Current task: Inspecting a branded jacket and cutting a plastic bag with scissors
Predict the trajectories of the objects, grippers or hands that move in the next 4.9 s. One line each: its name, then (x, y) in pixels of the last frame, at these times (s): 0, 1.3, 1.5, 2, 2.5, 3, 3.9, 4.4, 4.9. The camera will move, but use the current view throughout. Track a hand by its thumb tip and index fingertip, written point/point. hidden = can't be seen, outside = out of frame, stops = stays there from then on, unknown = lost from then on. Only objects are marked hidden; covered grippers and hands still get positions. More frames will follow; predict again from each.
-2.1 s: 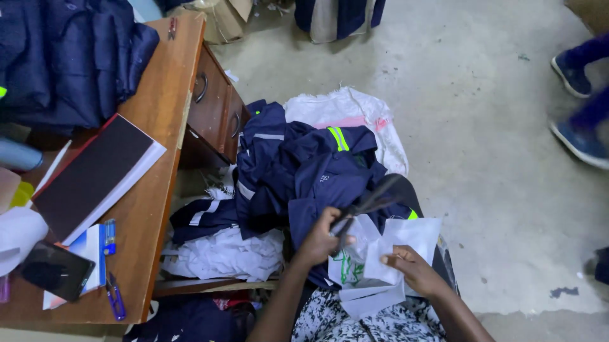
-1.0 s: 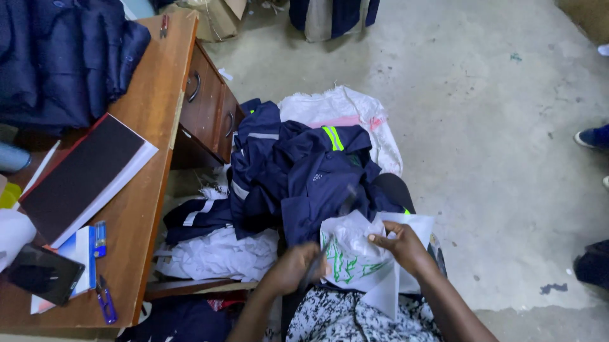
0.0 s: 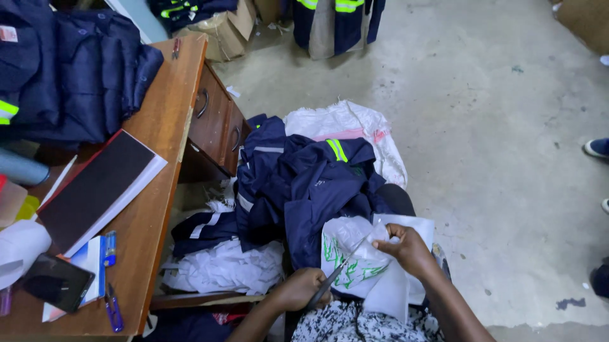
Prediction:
large black-handled scissors: (333, 276) (289, 201) (300, 189) (343, 191) (388, 208) (393, 260) (316, 265) (313, 269) (332, 256)
navy jacket with reflective stripes: (325, 201) (327, 193) (330, 195) (317, 194) (334, 198) (337, 205) (347, 199) stops
white plastic sheet with green logo: (364, 256) (358, 251) (359, 246) (358, 250) (395, 210) (407, 238) (395, 239) stops
left hand: (328, 298)/(324, 296) (310, 217)/(297, 212) (307, 208)/(293, 204) (320, 211)/(320, 188) (366, 215)/(353, 211) (360, 249)/(369, 235) (316, 283)/(310, 279) (289, 288)/(282, 280) (311, 276)/(303, 270)
right hand: (372, 243)/(380, 244) (404, 237)/(407, 237) (420, 220)/(413, 217) (393, 226)/(395, 222) (419, 159)/(412, 157) (446, 208)/(442, 216) (381, 238)/(391, 258) (384, 239)/(389, 259) (381, 243)/(389, 268)

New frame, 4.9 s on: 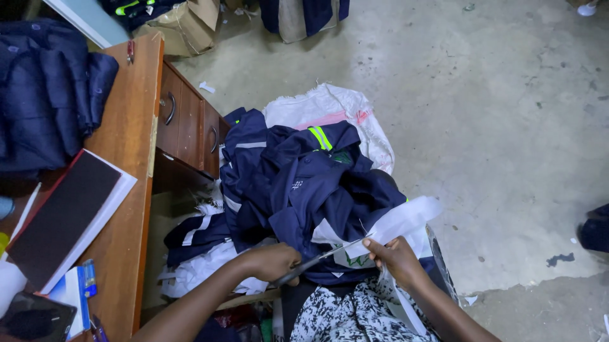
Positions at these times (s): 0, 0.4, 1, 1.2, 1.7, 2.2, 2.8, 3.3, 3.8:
large black-handled scissors: (316, 259) (325, 258) (335, 260) (338, 259) (344, 257) (352, 255) (361, 252) (371, 248) (308, 221)
navy jacket with reflective stripes: (325, 197) (323, 196) (318, 198) (318, 198) (318, 198) (321, 197) (322, 195) (322, 195) (311, 200)
left hand: (295, 284)/(287, 278) (303, 281)/(297, 281) (311, 278)/(302, 283) (315, 279)/(304, 286) (322, 291)/(310, 292) (328, 287)/(317, 284) (351, 283)/(341, 283) (366, 276)/(355, 273) (346, 261)/(341, 244)
right hand: (363, 242)/(374, 266) (364, 244)/(372, 267) (364, 250)/(373, 272) (363, 250)/(373, 273) (358, 256)/(374, 275) (358, 268)/(386, 279) (359, 272)/(363, 274) (378, 289)/(380, 288) (348, 242)/(345, 240)

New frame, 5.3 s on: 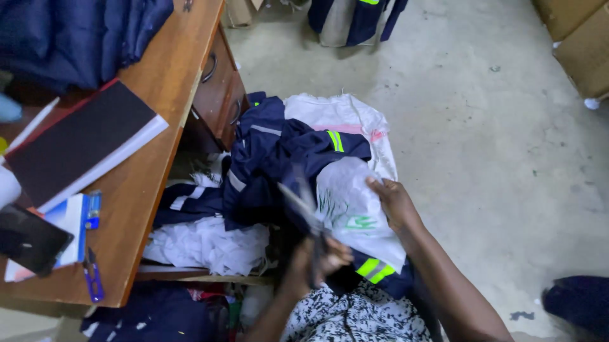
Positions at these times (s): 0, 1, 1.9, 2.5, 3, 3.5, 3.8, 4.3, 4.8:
large black-handled scissors: (312, 226) (372, 222) (341, 188) (355, 226) (311, 181) (336, 176) (338, 160) (357, 273) (362, 250)
navy jacket with reflective stripes: (319, 190) (358, 201) (368, 211) (361, 193) (352, 187) (351, 186) (349, 189) (344, 184) (343, 185)
white plastic sheet with green logo: (354, 209) (382, 210) (395, 204) (377, 204) (385, 205) (370, 201) (373, 197) (365, 173) (366, 178)
left hand: (334, 253)/(342, 250) (362, 237)/(356, 229) (364, 211)/(356, 205) (371, 241)/(355, 231) (338, 211)/(332, 200) (347, 195)/(339, 188) (351, 180)/(337, 171) (357, 300)/(356, 306) (371, 280)/(363, 284)
right hand: (368, 181)/(372, 185) (404, 226)/(391, 226) (408, 211)/(399, 215) (397, 218)/(406, 240) (380, 251)/(369, 236) (380, 234)/(375, 239) (390, 213)/(381, 212) (378, 191)/(373, 188) (376, 198)/(371, 193)

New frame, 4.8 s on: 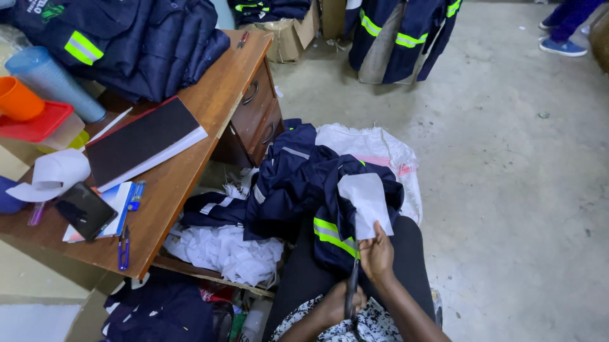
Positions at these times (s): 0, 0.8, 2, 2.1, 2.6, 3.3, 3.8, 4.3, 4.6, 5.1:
large black-handled scissors: (354, 271) (354, 263) (336, 256) (333, 273) (333, 263) (332, 229) (283, 221) (241, 218) (317, 177) (266, 204)
navy jacket with reflective stripes: (344, 207) (342, 209) (340, 201) (342, 201) (344, 200) (346, 196) (342, 190) (339, 202) (347, 195) (340, 194)
white plastic sheet with green logo: (367, 202) (364, 219) (361, 224) (360, 226) (360, 230) (357, 229) (354, 220) (350, 224) (348, 226) (344, 231)
left hand: (360, 303)/(351, 304) (361, 283)/(358, 283) (331, 290)/(325, 290) (336, 297)/(329, 298) (337, 278)/(341, 283) (341, 251)/(334, 240) (307, 260)/(300, 250) (237, 233)/(230, 229) (324, 194)/(313, 186) (291, 236)/(282, 239)
right hand: (376, 224)/(372, 218) (371, 242)/(359, 257) (357, 231)/(353, 230) (361, 246)/(357, 234) (349, 253)/(345, 246) (343, 258)/(345, 241) (334, 255)/(329, 237) (323, 266)/(321, 238) (326, 270)/(314, 255) (395, 274)/(365, 266)

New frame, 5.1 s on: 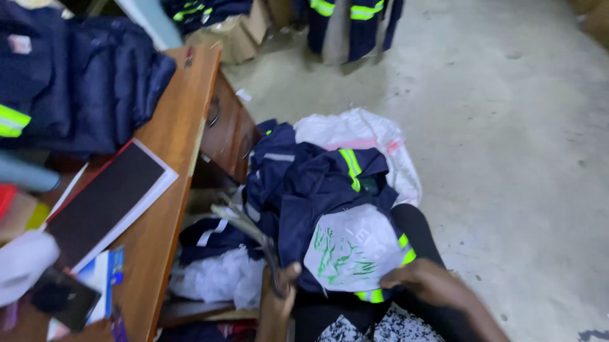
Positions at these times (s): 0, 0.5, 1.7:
large black-handled scissors: (262, 239) (315, 283) (312, 280)
navy jacket with reflective stripes: (338, 209) (348, 226) (356, 236)
white plastic sheet with green logo: (352, 249) (377, 261) (380, 267)
left hand: (298, 268)/(289, 272) (350, 309)/(342, 314) (344, 311)/(341, 318)
right hand: (418, 286)/(384, 286) (429, 245)/(425, 244) (352, 246)/(368, 253)

